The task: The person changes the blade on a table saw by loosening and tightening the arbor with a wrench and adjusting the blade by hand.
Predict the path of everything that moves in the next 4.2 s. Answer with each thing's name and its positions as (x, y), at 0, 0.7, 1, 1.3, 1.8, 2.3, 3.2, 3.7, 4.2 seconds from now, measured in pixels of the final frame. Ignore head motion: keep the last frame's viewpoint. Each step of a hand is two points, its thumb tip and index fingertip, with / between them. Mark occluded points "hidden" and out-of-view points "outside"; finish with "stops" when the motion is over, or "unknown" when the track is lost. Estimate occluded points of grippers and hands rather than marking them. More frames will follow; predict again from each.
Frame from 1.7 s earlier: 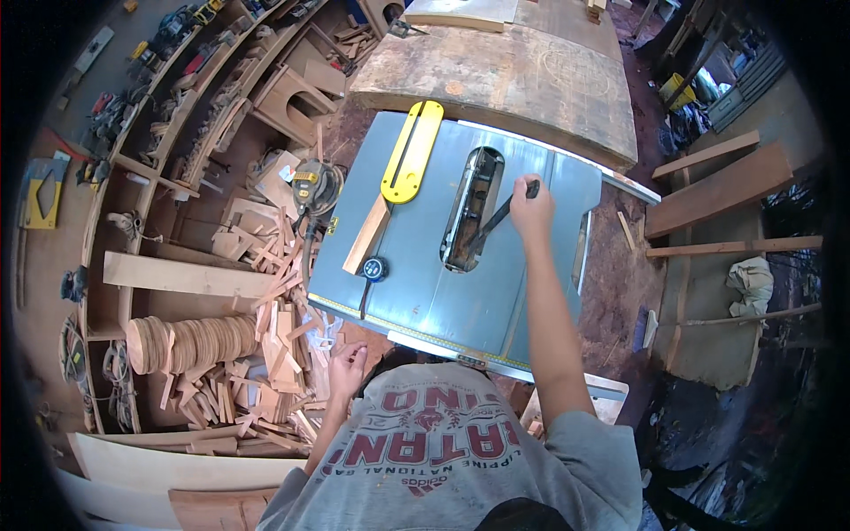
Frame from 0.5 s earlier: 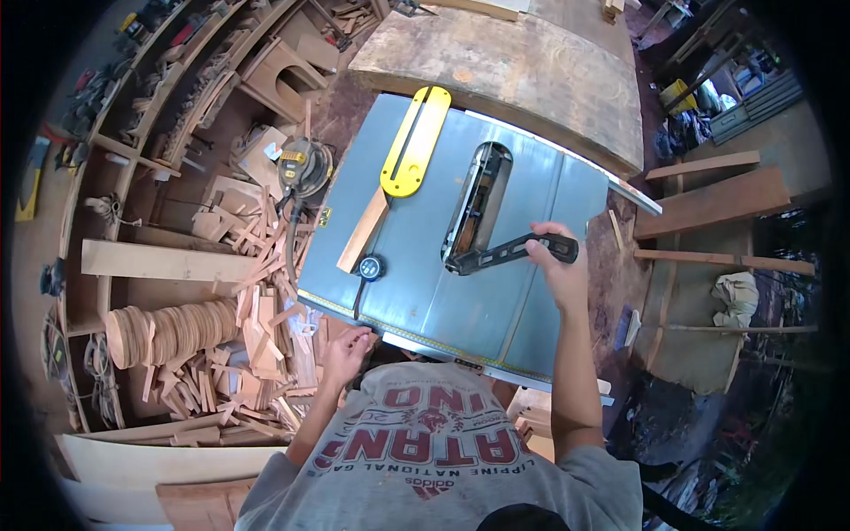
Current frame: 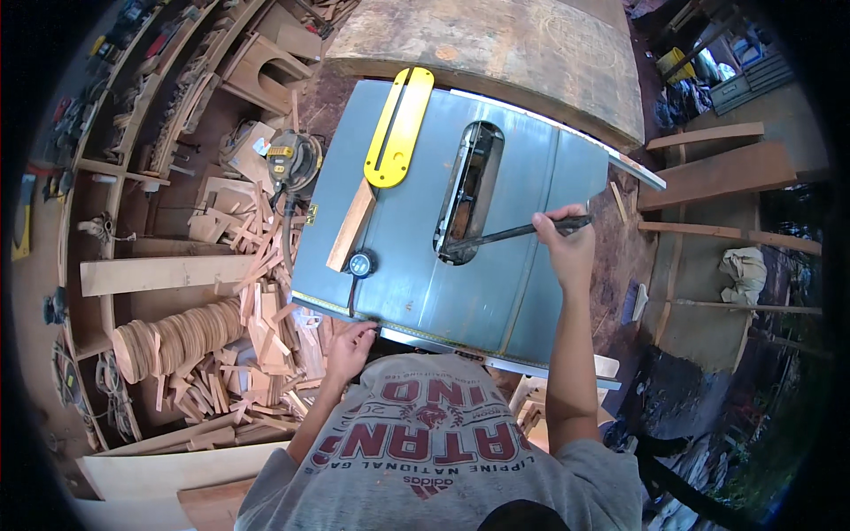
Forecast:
black plastic push stick: (517, 232) (515, 236) (515, 228) (519, 223) (504, 234) (495, 246) (500, 224) (498, 215) (497, 227)
right hand: (536, 215)/(552, 219) (535, 219)/(546, 215) (536, 205)/(547, 201) (537, 197)/(549, 199) (510, 217)/(527, 226) (496, 239)/(504, 240) (491, 219)/(499, 216) (513, 212)/(520, 211) (505, 224)/(513, 225)

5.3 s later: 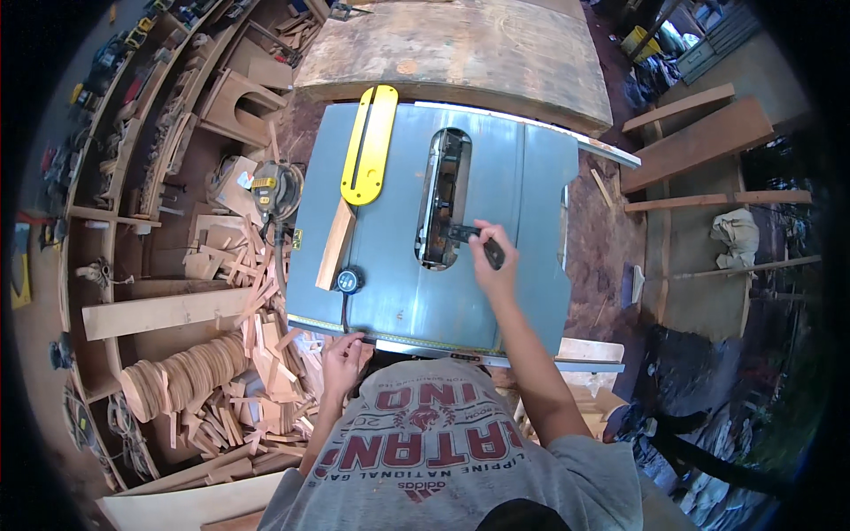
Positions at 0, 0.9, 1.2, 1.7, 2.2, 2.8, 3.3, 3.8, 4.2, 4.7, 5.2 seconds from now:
black plastic push stick: (469, 235) (476, 243) (466, 243) (467, 209) (463, 229) (467, 192) (459, 183) (461, 174) (468, 175) (463, 198) (472, 206)
left hand: (358, 342)/(360, 336) (361, 341)/(363, 336) (364, 338)/(364, 332) (355, 345)/(357, 335) (358, 347)/(359, 336) (352, 351)/(351, 337) (349, 362)/(348, 347) (347, 371)/(346, 356) (348, 361)/(347, 348) (347, 363)/(345, 349) (353, 368)/(352, 355)
right hand: (479, 238)/(485, 238) (491, 235)/(496, 235) (479, 237)/(486, 236) (472, 214)/(477, 213) (476, 222)/(476, 217) (478, 186)/(479, 178) (470, 166)/(466, 168) (467, 145)/(461, 158) (474, 152)/(470, 158) (474, 168)/(467, 178) (480, 178)/(476, 185)

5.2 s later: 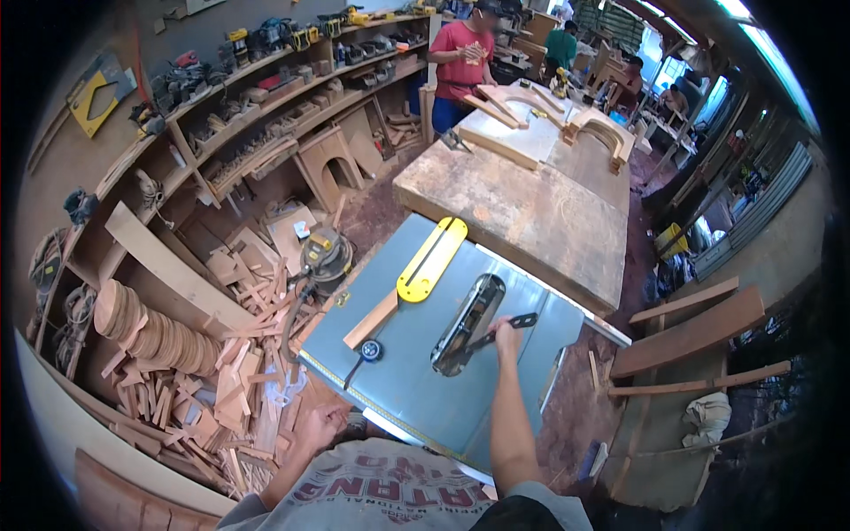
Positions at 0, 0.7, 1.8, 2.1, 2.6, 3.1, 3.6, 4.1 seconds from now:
black plastic push stick: (485, 341) (530, 343) (524, 376) (523, 366) stops
left hand: (338, 416)/(342, 407) (344, 424)/(347, 413) (364, 415)/(367, 403) (362, 412)/(366, 401) (401, 419)/(411, 416) (476, 354)/(466, 345) (464, 330)/(470, 343) (462, 323)/(470, 341)
right hand: (501, 321)/(496, 324) (543, 341)/(541, 334) (521, 409)/(513, 387) (524, 404)/(519, 381) (514, 369)/(533, 353) stops

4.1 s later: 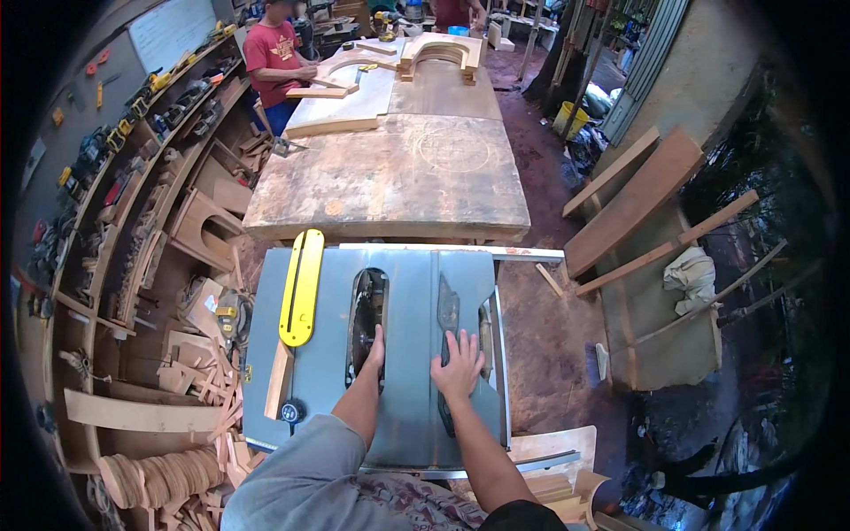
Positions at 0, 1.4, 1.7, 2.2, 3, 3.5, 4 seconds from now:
left hand: (380, 325)/(400, 335) (385, 337)/(400, 348) (389, 339)/(403, 349) (380, 337)/(395, 349) (382, 338)/(391, 352) (377, 346)/(381, 351) (389, 349)/(384, 356)

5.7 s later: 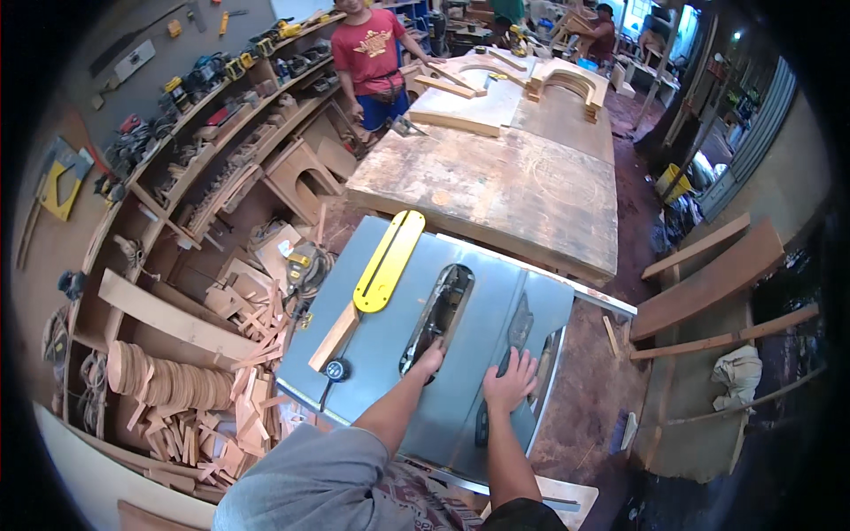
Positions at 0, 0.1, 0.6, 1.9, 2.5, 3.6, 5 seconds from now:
black plastic push stick: (506, 361) (506, 361) (506, 361) (506, 361) (506, 361) (498, 372) (419, 361)
left hand: (443, 344)/(445, 342) (437, 344)/(436, 336) (439, 345)/(442, 347) (434, 344)/(434, 353) (339, 399)/(340, 394) (296, 465)/(303, 468) (318, 383)/(322, 377)
right hand: (496, 370)/(514, 350) (491, 366)/(509, 345) (495, 365)/(514, 345) (491, 362)/(509, 343) (492, 361)/(511, 342) (486, 391)/(512, 367) (435, 384)/(436, 380)

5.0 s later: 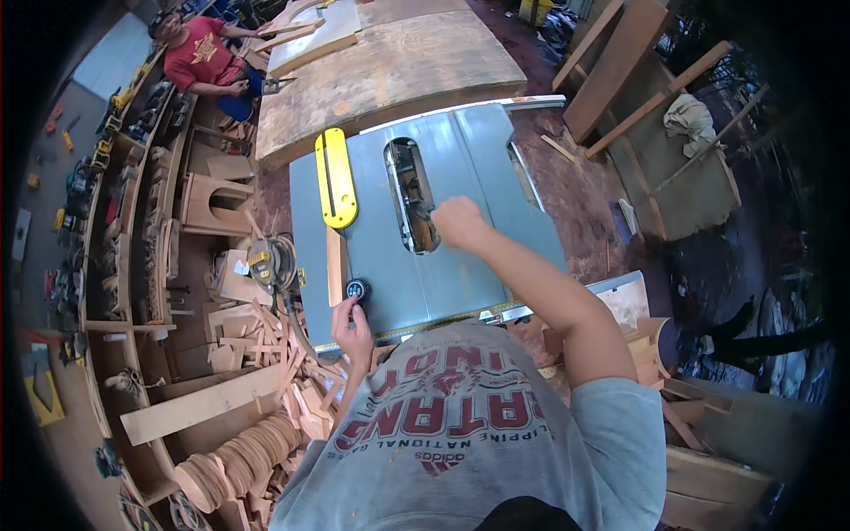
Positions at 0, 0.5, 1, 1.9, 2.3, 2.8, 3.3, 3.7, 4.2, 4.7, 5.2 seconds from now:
black plastic push stick: (425, 212) (413, 197) (425, 191) (441, 184) (437, 187) (435, 191) (432, 170) (436, 166) (435, 176) (439, 150) (440, 202)
left hand: (354, 306)/(354, 298) (344, 322)/(342, 313) (350, 324)/(347, 315) (348, 369)/(343, 362) (359, 391)/(353, 385) (357, 380)/(352, 373) (467, 234)/(455, 217) (446, 165)/(436, 163) (443, 168)/(438, 172) (455, 140)/(447, 144) (453, 191)/(445, 195)
right hand: (451, 233)/(449, 229) (441, 216)/(431, 205) (447, 227)/(443, 216) (440, 189)/(442, 187) (445, 187)/(446, 186) (443, 191)/(443, 189) (442, 161)/(442, 159) (442, 157)/(445, 157) (439, 166)/(441, 165) (449, 140)/(452, 138) (442, 194)/(447, 193)

